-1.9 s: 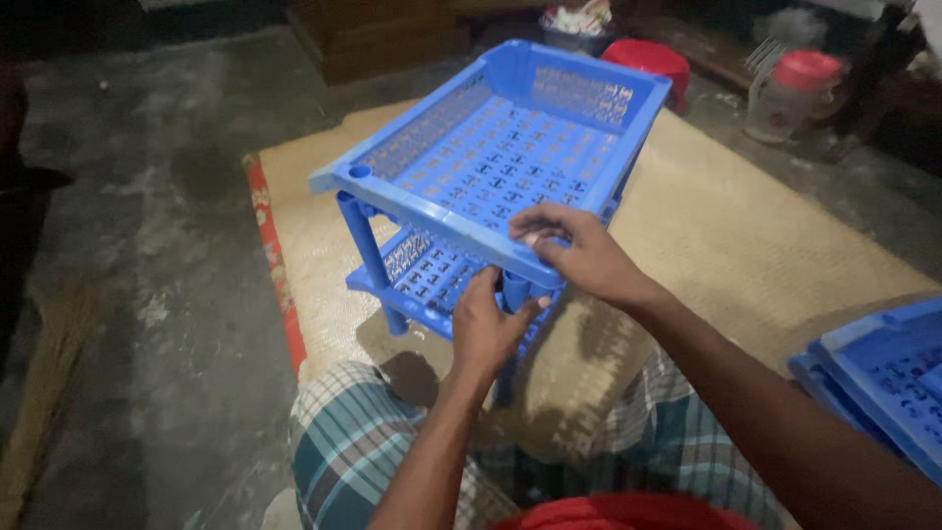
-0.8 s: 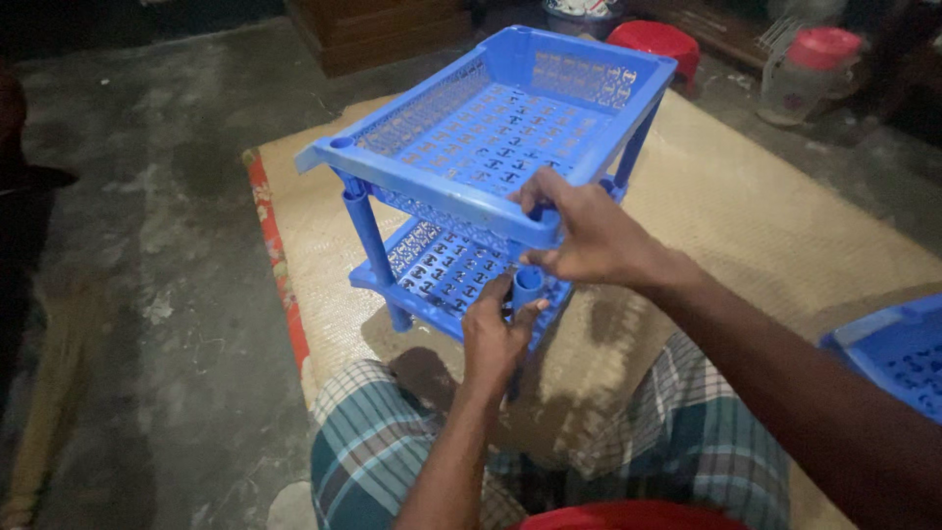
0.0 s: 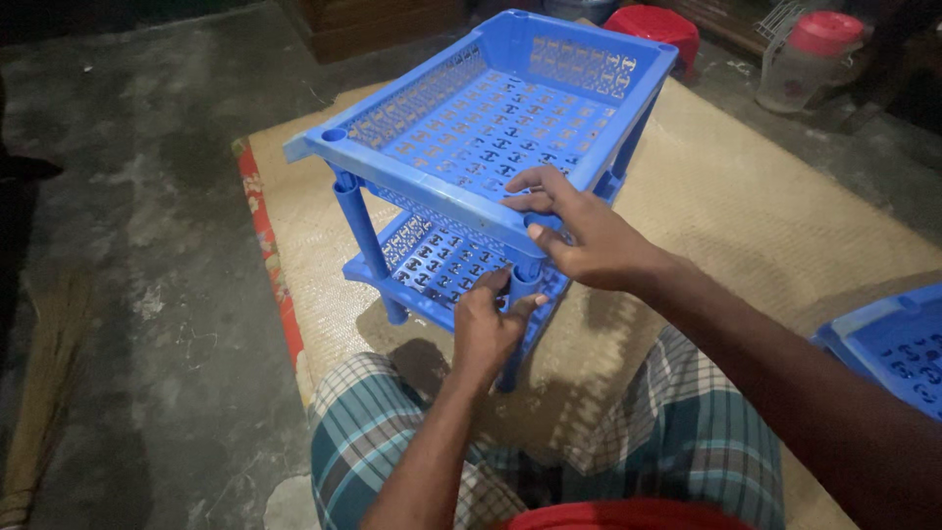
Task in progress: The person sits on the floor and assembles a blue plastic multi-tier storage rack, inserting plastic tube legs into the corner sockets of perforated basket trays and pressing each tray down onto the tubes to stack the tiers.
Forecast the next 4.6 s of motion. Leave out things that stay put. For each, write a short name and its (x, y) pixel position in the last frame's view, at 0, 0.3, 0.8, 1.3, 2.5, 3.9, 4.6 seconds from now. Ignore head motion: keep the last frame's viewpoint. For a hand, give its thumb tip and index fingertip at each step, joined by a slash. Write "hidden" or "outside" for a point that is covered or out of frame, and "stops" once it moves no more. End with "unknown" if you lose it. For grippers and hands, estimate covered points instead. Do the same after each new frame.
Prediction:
blue perforated basket tray: (493, 125) (491, 127) (494, 130) (491, 129) (541, 131) (552, 134) (553, 142)
blue rack base tray with legs: (439, 265) (439, 265) (438, 265) (436, 268) (508, 280) (537, 291) (526, 306)
left hand: (543, 299)/(516, 275) (543, 295)/(518, 272) (546, 294)/(521, 283) (540, 292)/(521, 279) (645, 272)/(629, 277) (469, 229)/(444, 219) (461, 240)/(440, 230)
right hand: (536, 232)/(518, 191) (536, 235)/(519, 202) (529, 239)/(521, 220) (524, 256)/(520, 218) (635, 225)/(637, 211) (462, 230)/(433, 163) (468, 236)/(434, 185)

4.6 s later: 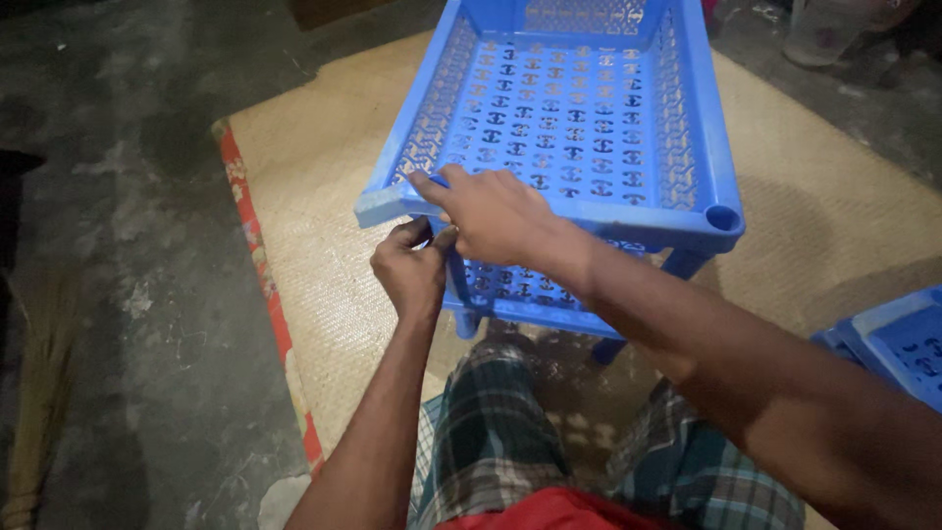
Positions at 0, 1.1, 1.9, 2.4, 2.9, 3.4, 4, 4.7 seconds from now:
blue perforated basket tray: (556, 110) (541, 107) (541, 108) (544, 141) stops
blue rack base tray with legs: (530, 294) (539, 285) (493, 274) (589, 225) stops
left hand: (450, 233)/(427, 221) (582, 239)/(555, 194) (535, 145)/(508, 161) outside/(925, 276) outside (917, 447)/outside (902, 436)/(918, 434) (855, 272)/(865, 249)
right hand: (455, 234)/(413, 174) (629, 245)/(625, 195) (561, 247)/(562, 204) (870, 330)/(877, 314) outside outside outside outside

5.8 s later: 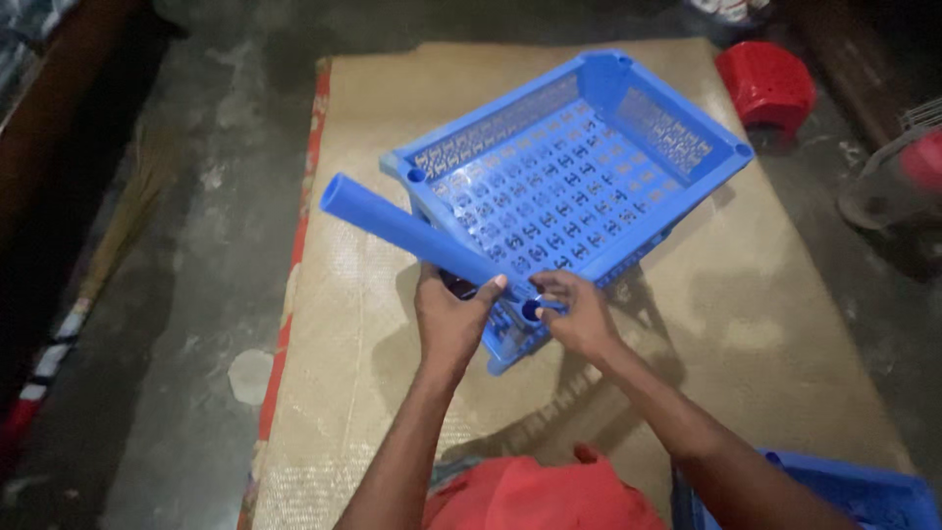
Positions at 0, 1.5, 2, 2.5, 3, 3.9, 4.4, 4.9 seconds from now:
blue plastic tube leg: (419, 238) (554, 259) (567, 255) (561, 250) (576, 244) (564, 265) (557, 275) (557, 275)
left hand: (500, 282)/(466, 255) (552, 299)/(523, 271) (562, 290)/(539, 262) (574, 261)/(552, 279) (582, 238)/(557, 270) (566, 301)/(545, 292) (608, 395)/(593, 389) outside/(799, 520)
right hand: (541, 312)/(536, 282) (538, 320)/(514, 291) (531, 318)/(516, 290) (530, 331)/(530, 325) (499, 338)/(507, 298) (515, 342)/(518, 304) (613, 398)/(628, 359) outside

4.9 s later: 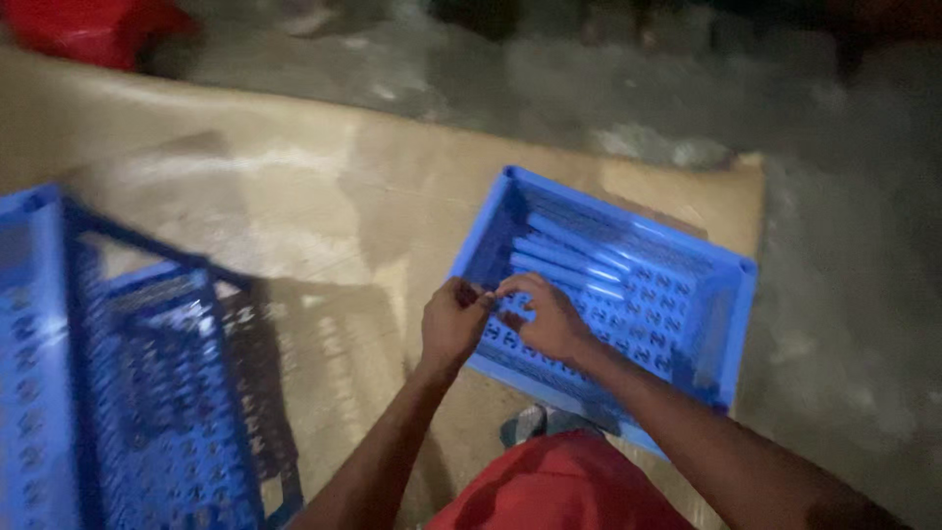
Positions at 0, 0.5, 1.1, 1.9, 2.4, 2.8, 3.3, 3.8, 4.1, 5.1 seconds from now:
blue perforated basket tray: (37, 368) (37, 368) (37, 368) (37, 368) (37, 368) (37, 368) (37, 368) (50, 393) (116, 331) (135, 286)
blue rack base tray with legs: (169, 405) (169, 405) (169, 405) (169, 405) (169, 405) (169, 405) (169, 405) outside (183, 504) outside
blue plastic tube leg: outside outside outside outside outside outside outside outside (149, 332) (158, 330)
blue plastic tube leg: (567, 275) (565, 298) (566, 305) (473, 250) (200, 282) outside outside outside outside outside
left hand: (487, 295)/(477, 300) (538, 283)/(517, 264) (535, 295)/(526, 275) (411, 261)/(379, 242) (102, 403)/(19, 399) outside outside outside outside outside
right hand: (505, 319)/(502, 296) (596, 322)/(610, 314) (590, 328)/(595, 319) (549, 250)/(549, 250) (343, 196)/(339, 184) outside outside (63, 520)/(146, 524) (231, 319)/(172, 298) outside/(81, 518)

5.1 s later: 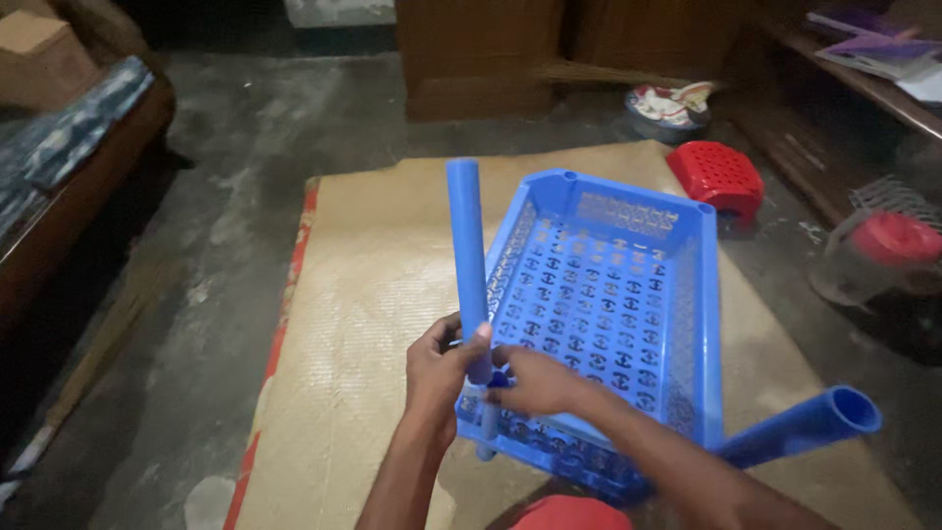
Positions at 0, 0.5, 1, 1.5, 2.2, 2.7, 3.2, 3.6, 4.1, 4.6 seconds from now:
blue plastic tube leg: (469, 268) (423, 326) (424, 323) (477, 308) (503, 340) (507, 330) (505, 323) (506, 321) (511, 318) (508, 326)
left hand: (486, 333)/(479, 321) (468, 369)/(446, 343) (481, 365)/(456, 347) (503, 370)/(485, 339) (530, 381)/(501, 339) (546, 336)/(524, 343) (552, 334)/(521, 343) (549, 310)/(530, 331) (556, 305)/(528, 324) (546, 345)/(521, 339)
right hand: (489, 396)/(492, 369) (482, 405)/(478, 370) (483, 408)/(478, 366) (491, 387)/(486, 369) (500, 407)/(495, 389) (493, 399)/(488, 368) (490, 393)/(488, 370) (493, 399)/(499, 385) (491, 401)/(494, 375) (481, 395)/(500, 381)

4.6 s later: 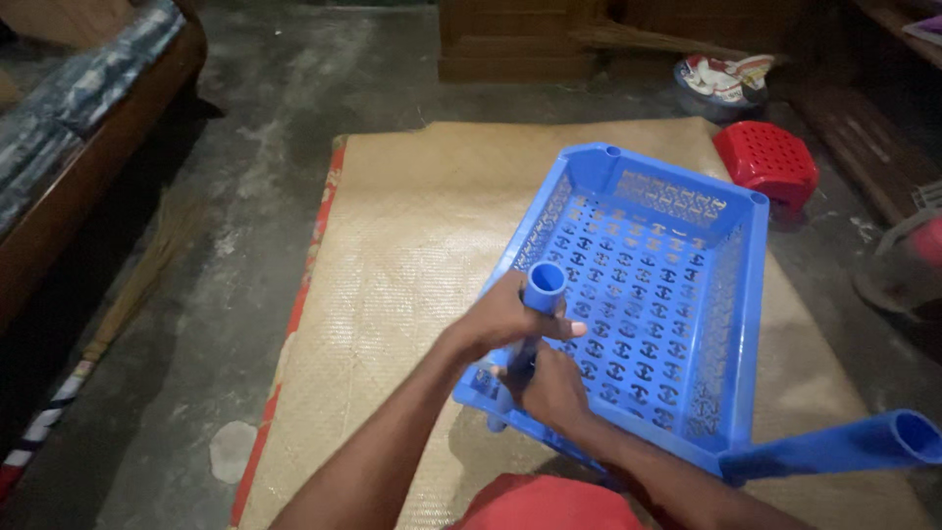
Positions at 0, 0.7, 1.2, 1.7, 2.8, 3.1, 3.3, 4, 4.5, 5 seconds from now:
blue perforated basket tray: (626, 302) (566, 286) (552, 271) (559, 275) (591, 312) (595, 309) (581, 310) (651, 371) stops
blue rack base tray with legs: (530, 427) (519, 445) (469, 333) (455, 325) (504, 422) (479, 418) (494, 424) (575, 421) stops
blue plastic tube leg: (832, 449) (829, 305) (827, 266) (826, 264) (806, 163) (801, 172) (795, 188) hidden hidden hidden
blue plastic tube leg: (539, 306) (603, 354) (632, 378) (646, 373) (865, 339) (879, 335) (867, 335) hidden hidden hidden
left hand: (578, 330)/(552, 321) (629, 342)/(612, 350) (643, 410)/(640, 357) (494, 362)/(511, 346) (582, 424)/(576, 401) (589, 423)/(579, 397) (631, 447)/(627, 419) outside outside outside
right hand: (502, 371)/(521, 359) (565, 428)/(559, 388) (583, 457)/(593, 454) (519, 423)/(524, 373) (602, 431)/(603, 402) (601, 431)/(598, 397) (644, 474)/(640, 433) outside outside outside

